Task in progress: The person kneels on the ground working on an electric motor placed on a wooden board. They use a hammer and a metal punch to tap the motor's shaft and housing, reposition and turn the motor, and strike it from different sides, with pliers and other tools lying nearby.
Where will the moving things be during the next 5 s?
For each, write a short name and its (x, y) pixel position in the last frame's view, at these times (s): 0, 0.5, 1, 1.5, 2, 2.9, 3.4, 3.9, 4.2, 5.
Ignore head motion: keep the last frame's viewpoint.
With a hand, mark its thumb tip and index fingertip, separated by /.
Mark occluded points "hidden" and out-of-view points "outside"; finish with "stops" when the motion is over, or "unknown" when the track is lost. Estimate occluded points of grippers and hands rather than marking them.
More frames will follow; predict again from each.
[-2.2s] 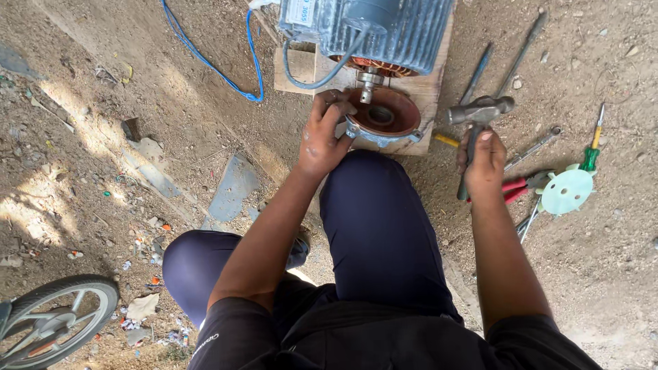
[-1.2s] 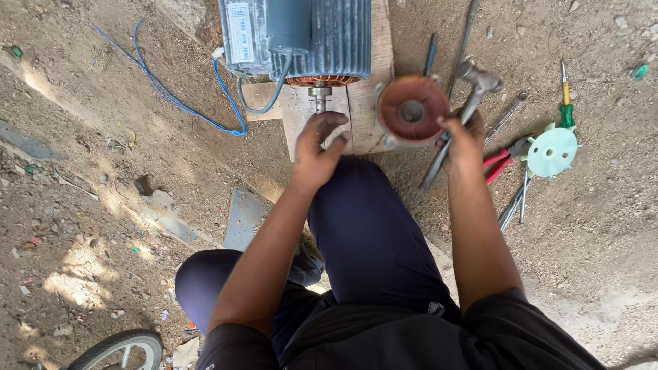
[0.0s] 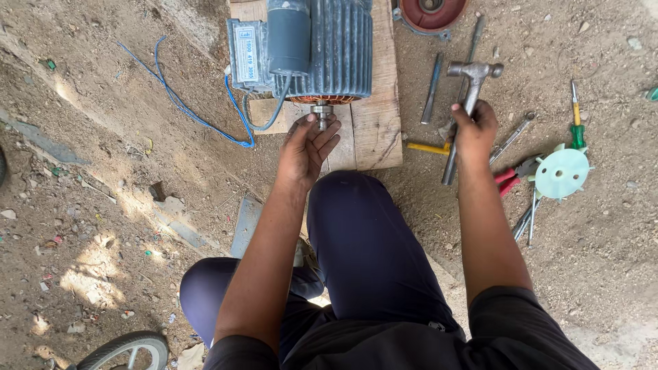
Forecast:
ball-peen hammer: (470, 98) (483, 132) (469, 182) (468, 159) (471, 175) (467, 179) stops
blue electric motor with gearbox: (311, 49) (311, 49) (311, 49) (311, 49) (311, 49) (312, 46) (313, 61) (314, 61) (315, 26) (307, 23)
left hand: (310, 118)/(318, 117) (425, 107)/(403, 77) (435, 1)/outside (391, 95)/(395, 79) (254, 76)/(237, 68) (272, 9)/(272, 45) (274, 37)/(281, 72) (262, 50)/(273, 85) (234, 11)/(264, 72) (219, 6)/(256, 54)
right hand: (453, 97)/(461, 100) (466, 140)/(474, 139) (457, 189)/(463, 184) (457, 165)/(466, 161) (441, 152)/(468, 142) (296, 121)/(299, 113) (288, 98)/(300, 110) (293, 103)/(305, 117) (287, 116)/(305, 135) (283, 101)/(294, 116)

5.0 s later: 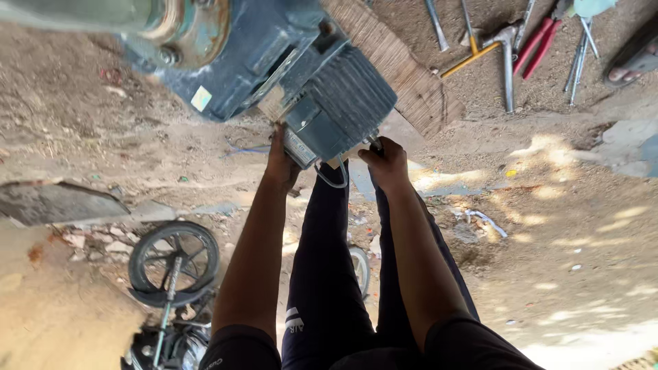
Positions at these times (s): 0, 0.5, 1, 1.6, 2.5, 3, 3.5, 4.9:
blue electric motor with gearbox: (337, 105) (349, 99) (357, 110) (358, 119) (349, 121) (346, 118) (347, 119) (355, 115)
left hand: (274, 122)/(303, 114) (287, 115)/(315, 108) (298, 110)/(320, 101) (312, 108)/(327, 106) (297, 110)/(311, 94) (298, 110)/(304, 98) (298, 105)/(302, 96) (317, 127)/(296, 116)
right hand: (354, 146)/(365, 146) (365, 128)/(378, 132) (356, 122)/(363, 115) (386, 111)/(392, 98) (340, 72)/(347, 53) (342, 71)/(350, 51) (343, 71)/(349, 58) (406, 153)/(406, 150)

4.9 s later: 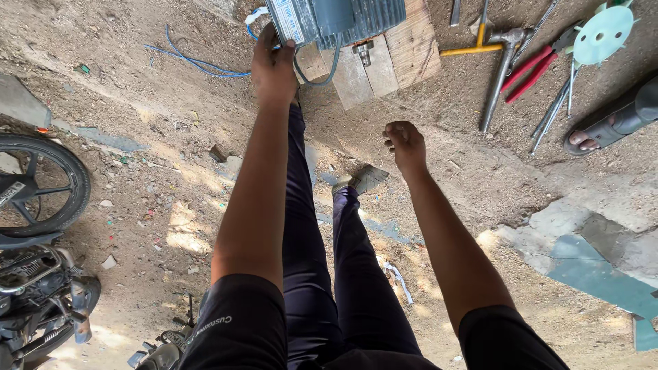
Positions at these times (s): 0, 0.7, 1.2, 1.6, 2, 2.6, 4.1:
blue electric motor with gearbox: (344, 16) (342, 11) (337, 6) (336, 2) outside (330, 8) outside
black square rubber gasket: hidden hidden hidden hidden hidden (272, 16) (455, 88)
left hand: (290, 26)/(270, 2) (290, 30)/(282, 20) (286, 31)/(278, 20) (284, 24)/(279, 13) (285, 6)/(282, 4) (278, 20)/(279, 13) (411, 118)/(422, 92)
right hand: (378, 108)/(377, 109) (365, 16)/outside (385, 23)/outside (384, 24)/outside (384, 23)/outside (383, 27)/outside (457, 110)/(493, 65)

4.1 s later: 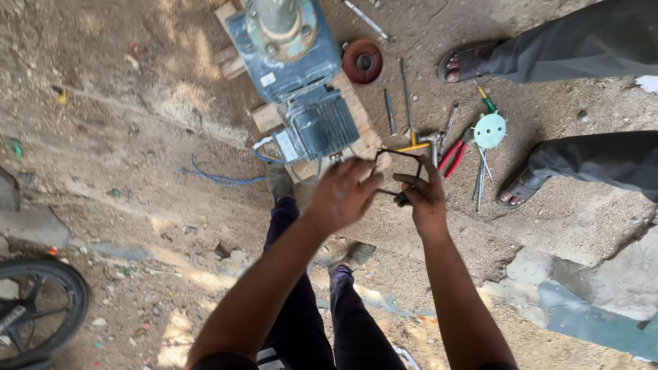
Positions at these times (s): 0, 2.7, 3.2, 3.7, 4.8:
blue electric motor with gearbox: (319, 123) hidden hidden (315, 148) (309, 110)

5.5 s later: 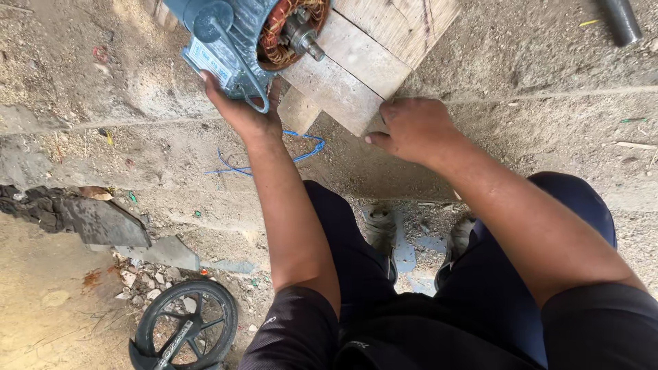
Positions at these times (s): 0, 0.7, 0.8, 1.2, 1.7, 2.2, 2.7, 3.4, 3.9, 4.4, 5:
ball-peen hammer: (617, 15) (617, 15) (617, 15) outside outside outside outside (358, 8) outside outside hidden
blue electric motor with gearbox: (252, 29) outside (266, 5) (268, 0) outside outside (320, 7) outside outside outside outside
left hand: (204, 81)/(213, 64) (224, 70)/(233, 53) (227, 70)/(234, 55) (234, 67)/(242, 56) (255, 54)/(254, 51) (262, 47)/(262, 48) (279, 68)/(314, 82) (330, 61)/(358, 60) (302, 46)/(329, 36) (234, 42)/(263, 26) (264, 59)/(284, 45)
right hand: (369, 141)/(394, 119) (386, 120)/(413, 102) (386, 116)/(413, 99) (525, 11)/outside outside outside outside (609, 44)/(620, 83) outside outside outside

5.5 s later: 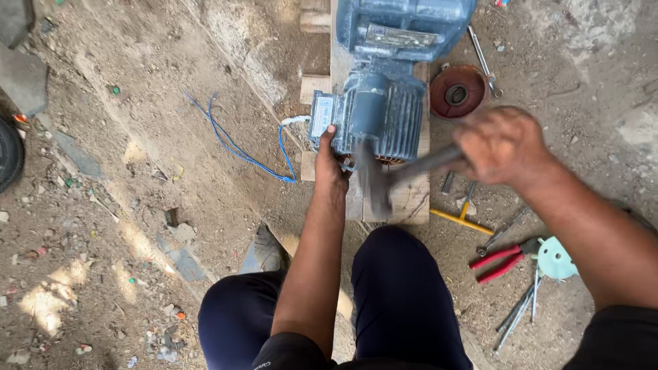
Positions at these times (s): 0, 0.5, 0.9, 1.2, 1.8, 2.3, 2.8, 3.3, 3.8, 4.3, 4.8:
ball-peen hammer: (403, 173) (399, 162) (429, 147) (451, 154) (409, 174) (437, 50) (420, 131) (388, 141) (404, 117) (398, 119) (418, 110)
left hand: (330, 125)/(338, 127) (329, 127)/(341, 125) (311, 144)/(307, 148) (322, 92)/(314, 92) (330, 102)/(338, 107) (329, 108)/(332, 103) (331, 106)/(339, 110) (332, 105)/(337, 99) (334, 106)/(339, 98) (334, 108)/(338, 103) (331, 110)/(335, 103)
right hand: (448, 138)/(470, 119) (436, 153)/(459, 129) (452, 158)/(475, 146) (457, 181)/(463, 174) (445, 178)/(473, 160) (462, 109)/(498, 91) (451, 139)/(482, 119) (436, 154)/(457, 131) (438, 144)/(459, 125) (431, 151)/(446, 133) (436, 143)/(461, 117)

